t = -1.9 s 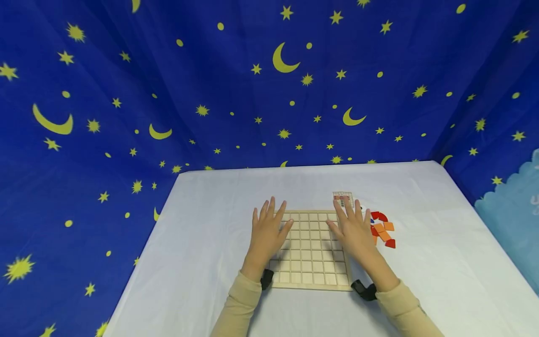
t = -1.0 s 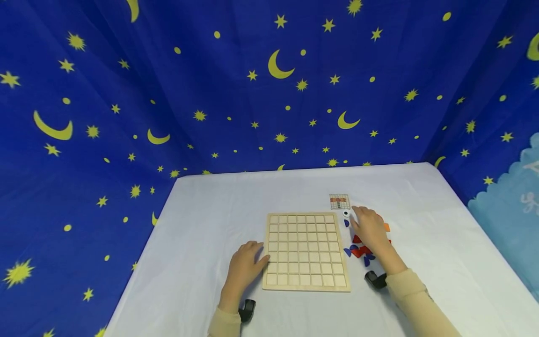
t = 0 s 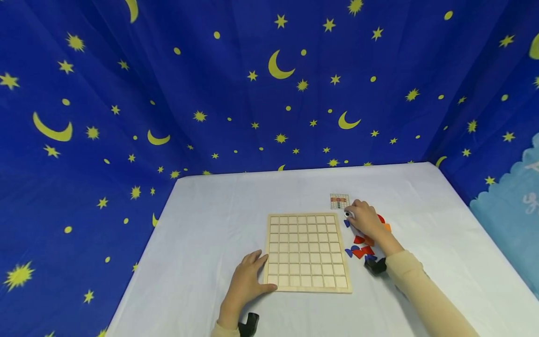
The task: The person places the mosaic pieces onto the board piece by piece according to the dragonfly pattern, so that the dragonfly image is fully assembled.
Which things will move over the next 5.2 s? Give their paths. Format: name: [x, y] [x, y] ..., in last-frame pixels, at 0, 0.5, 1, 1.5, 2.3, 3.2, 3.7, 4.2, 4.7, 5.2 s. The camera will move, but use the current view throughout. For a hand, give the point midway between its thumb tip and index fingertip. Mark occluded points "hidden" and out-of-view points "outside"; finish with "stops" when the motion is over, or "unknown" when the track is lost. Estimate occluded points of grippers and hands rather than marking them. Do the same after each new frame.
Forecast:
white eye tile: [347, 213] [348, 213] [348, 215] [331, 217] [308, 223] [295, 226] stops
right hand: [344, 215] [346, 216] [345, 215] [328, 218] [304, 226] [291, 229] stops

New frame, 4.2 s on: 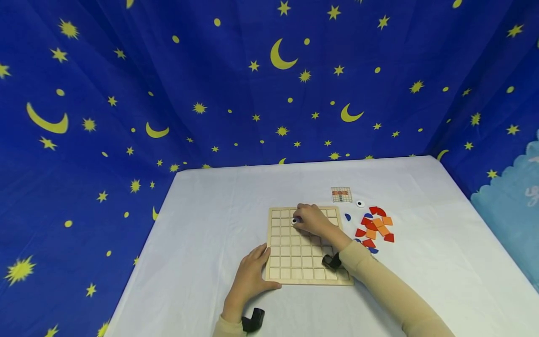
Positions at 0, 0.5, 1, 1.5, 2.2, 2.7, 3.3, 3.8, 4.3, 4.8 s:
right hand: [291, 225] [290, 223] [292, 223] [291, 223] [301, 215] [315, 209] [334, 201] [351, 198] [359, 199] [360, 201]

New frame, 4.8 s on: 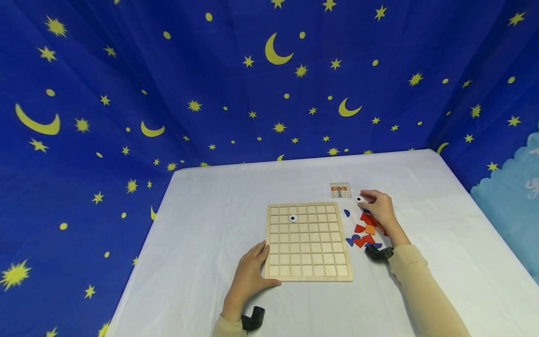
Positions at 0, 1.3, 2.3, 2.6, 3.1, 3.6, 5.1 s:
white eye tile: [360, 199] [347, 197] [325, 203] [317, 205] [307, 209] [302, 212] [303, 217]
right hand: [359, 197] [345, 196] [322, 202] [314, 205] [303, 209] [299, 212] [301, 215]

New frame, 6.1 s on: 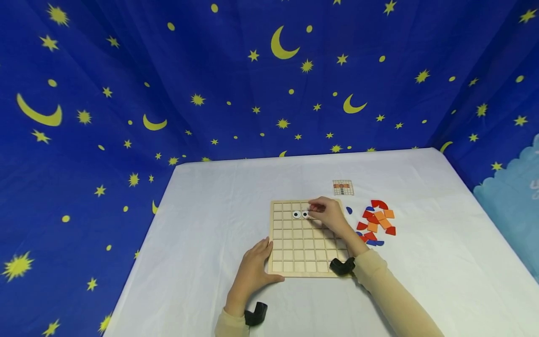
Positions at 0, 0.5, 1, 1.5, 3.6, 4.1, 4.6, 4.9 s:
right hand: [307, 208] [313, 206] [320, 204] [329, 203] [364, 211] [361, 211] stops

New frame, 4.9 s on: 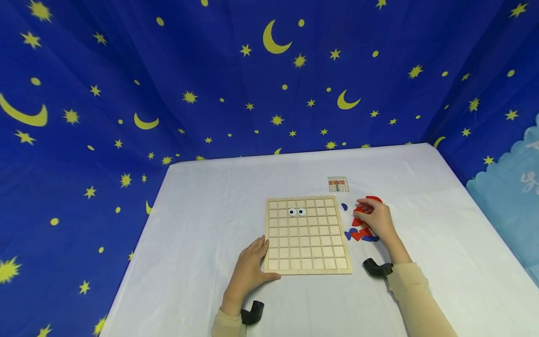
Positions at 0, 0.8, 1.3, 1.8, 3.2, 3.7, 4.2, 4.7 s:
red quarter-circle tile: [361, 210] [351, 208] [339, 210] [334, 212] [305, 228] stops
right hand: [354, 207] [346, 207] [334, 209] [329, 210] [298, 227] [298, 229] [300, 227] [302, 224]

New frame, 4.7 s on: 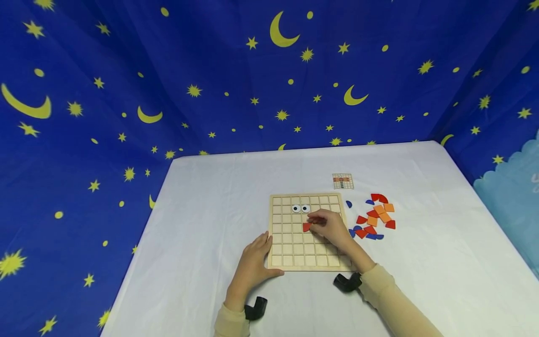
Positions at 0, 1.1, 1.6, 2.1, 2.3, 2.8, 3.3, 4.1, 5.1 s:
right hand: [306, 222] [339, 215] [353, 218] [358, 227] [358, 229] [359, 230] [365, 229] [358, 232] [352, 228]

